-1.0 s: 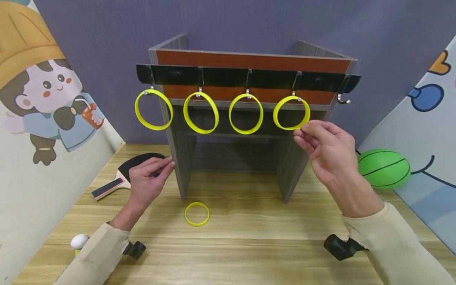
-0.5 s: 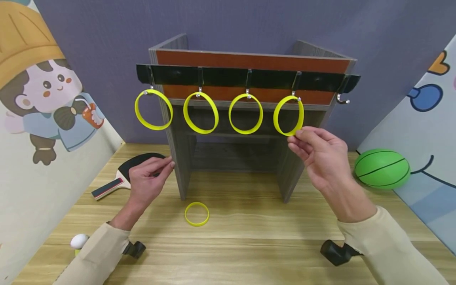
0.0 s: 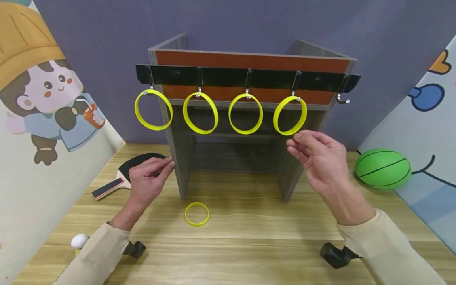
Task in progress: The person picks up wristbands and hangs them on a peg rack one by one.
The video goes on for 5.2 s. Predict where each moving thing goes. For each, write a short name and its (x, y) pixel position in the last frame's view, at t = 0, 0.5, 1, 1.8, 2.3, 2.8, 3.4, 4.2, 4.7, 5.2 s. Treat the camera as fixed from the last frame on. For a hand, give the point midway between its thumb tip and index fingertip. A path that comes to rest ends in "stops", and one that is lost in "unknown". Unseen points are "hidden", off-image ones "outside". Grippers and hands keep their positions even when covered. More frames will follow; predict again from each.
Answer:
yellow wristband: (197, 214) (197, 214) (197, 214) (197, 214) (197, 214) (196, 215) (198, 216) (215, 220) (236, 215) (266, 210)
right hand: (298, 133) (280, 156) (256, 180) (219, 213) (212, 213) (207, 215) (209, 216) (229, 218) (252, 217) (281, 213)

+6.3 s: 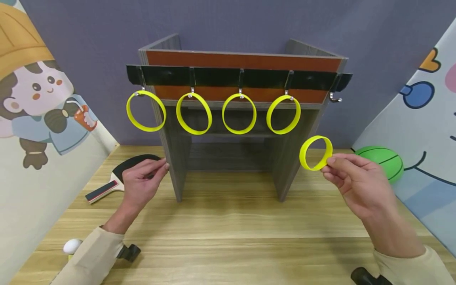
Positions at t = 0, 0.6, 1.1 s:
yellow wristband: (316, 153) (331, 119) hidden
right hand: (332, 158) (347, 125) unknown

